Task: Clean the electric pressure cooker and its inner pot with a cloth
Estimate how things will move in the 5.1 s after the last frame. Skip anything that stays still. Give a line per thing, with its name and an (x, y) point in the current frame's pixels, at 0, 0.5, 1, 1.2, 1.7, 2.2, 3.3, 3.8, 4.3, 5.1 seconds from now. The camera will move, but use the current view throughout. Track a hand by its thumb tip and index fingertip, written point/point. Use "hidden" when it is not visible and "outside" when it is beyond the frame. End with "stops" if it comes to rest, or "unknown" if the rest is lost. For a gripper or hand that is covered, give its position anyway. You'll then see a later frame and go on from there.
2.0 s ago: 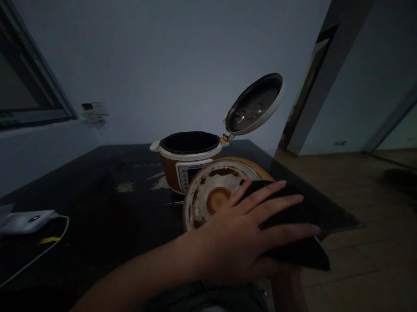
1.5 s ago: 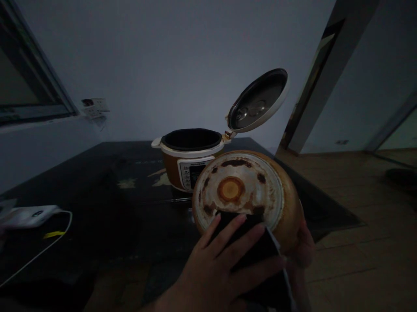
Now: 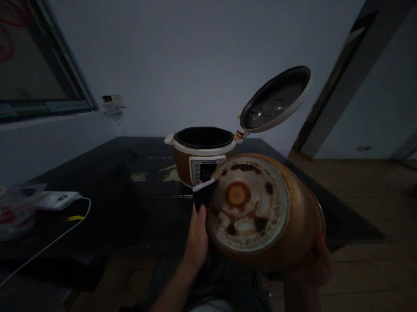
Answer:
golden inner pot: (264, 211) (262, 221) (257, 217) (258, 214) (257, 213) (261, 216) (259, 218) (266, 217) (270, 227) (265, 229)
black cloth with white edge: (203, 194) (228, 164) (277, 217) (261, 235) (259, 244) (217, 214) (256, 240) (220, 212) (227, 176) (273, 201)
left hand: (202, 203)/(204, 191) (226, 171)/(231, 154) (269, 246)/(294, 206) (249, 264)/(276, 224) (265, 279)/(273, 229) (222, 231)/(228, 201) (255, 272)/(268, 229) (218, 226)/(223, 198) (227, 186)/(230, 161) (272, 218)/(283, 174)
right hand: (316, 232)/(312, 216) (312, 236)/(308, 221) (303, 234)/(293, 216) (305, 229)/(291, 215) (306, 227)/(290, 213) (311, 232)/(305, 216) (309, 235)/(297, 218) (315, 237)/(305, 222) (314, 253)/(313, 235) (306, 241)/(299, 224)

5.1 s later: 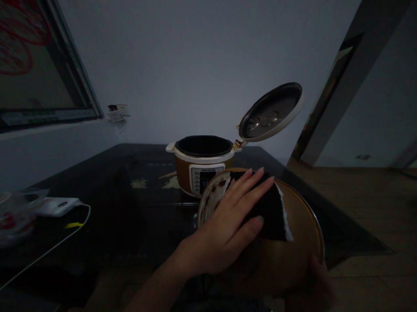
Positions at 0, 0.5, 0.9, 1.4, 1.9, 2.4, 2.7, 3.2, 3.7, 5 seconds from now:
golden inner pot: (264, 238) (262, 240) (265, 236) (268, 232) (270, 229) (268, 229) (266, 225) (262, 223) (281, 213) (280, 201)
black cloth with white edge: (267, 208) (262, 205) (265, 203) (271, 214) (232, 223) (244, 219) (239, 251) (208, 246) (211, 233) (247, 236)
left hand: (266, 225)/(276, 183) (266, 205)/(273, 185) (273, 226)/(283, 192) (280, 254)/(292, 212) (235, 240)/(233, 203) (252, 253)/(246, 194) (249, 288)/(248, 239) (210, 258)/(212, 231) (207, 235)/(207, 232) (249, 230)/(247, 221)
right hand: (305, 250)/(298, 234) (305, 251)/(300, 234) (305, 249)/(299, 232) (309, 250)/(302, 234) (315, 250)/(308, 235) (308, 253)/(302, 237) (308, 245)/(303, 230) (303, 242)/(297, 225) (307, 221)/(310, 214) (277, 225)/(269, 219)

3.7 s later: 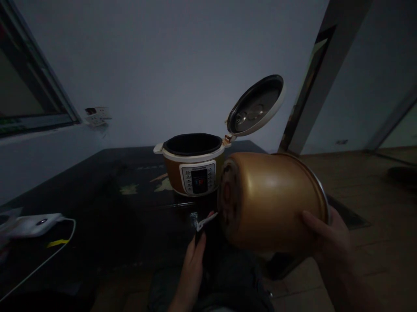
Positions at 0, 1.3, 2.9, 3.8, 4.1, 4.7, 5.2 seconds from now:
golden inner pot: (272, 203) (271, 192) stops
black cloth with white edge: (207, 231) (243, 229) hidden (202, 218) (197, 219) (197, 190) (226, 172)
left hand: (203, 234)/(203, 230) (243, 223)/(241, 214) unknown
right hand: (295, 208)/(297, 201) (270, 214)/(262, 210) (268, 216)/(261, 212) (241, 225)/(233, 203) (207, 218)/(210, 198) (198, 190)/(198, 186) (224, 179)/(232, 166)

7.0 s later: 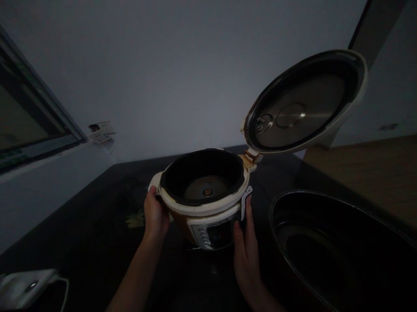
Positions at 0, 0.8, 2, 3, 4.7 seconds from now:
black cloth with white edge: (244, 206) (244, 193) (234, 194) (211, 194) (196, 196)
left hand: (156, 187)/(164, 181) (147, 175)/(147, 165) (161, 172)/(165, 167) (162, 173)/(168, 166) (163, 171)/(170, 166)
right hand: (235, 222)/(247, 199) (235, 205)/(246, 182) (210, 200)/(206, 188) (199, 199)/(204, 193) (184, 196)/(188, 213)

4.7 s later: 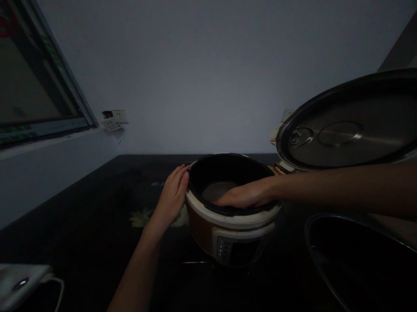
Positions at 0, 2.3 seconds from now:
black cloth with white edge: (225, 208) (223, 166)
right hand: (211, 206)/(215, 227) (235, 174)/(233, 182)

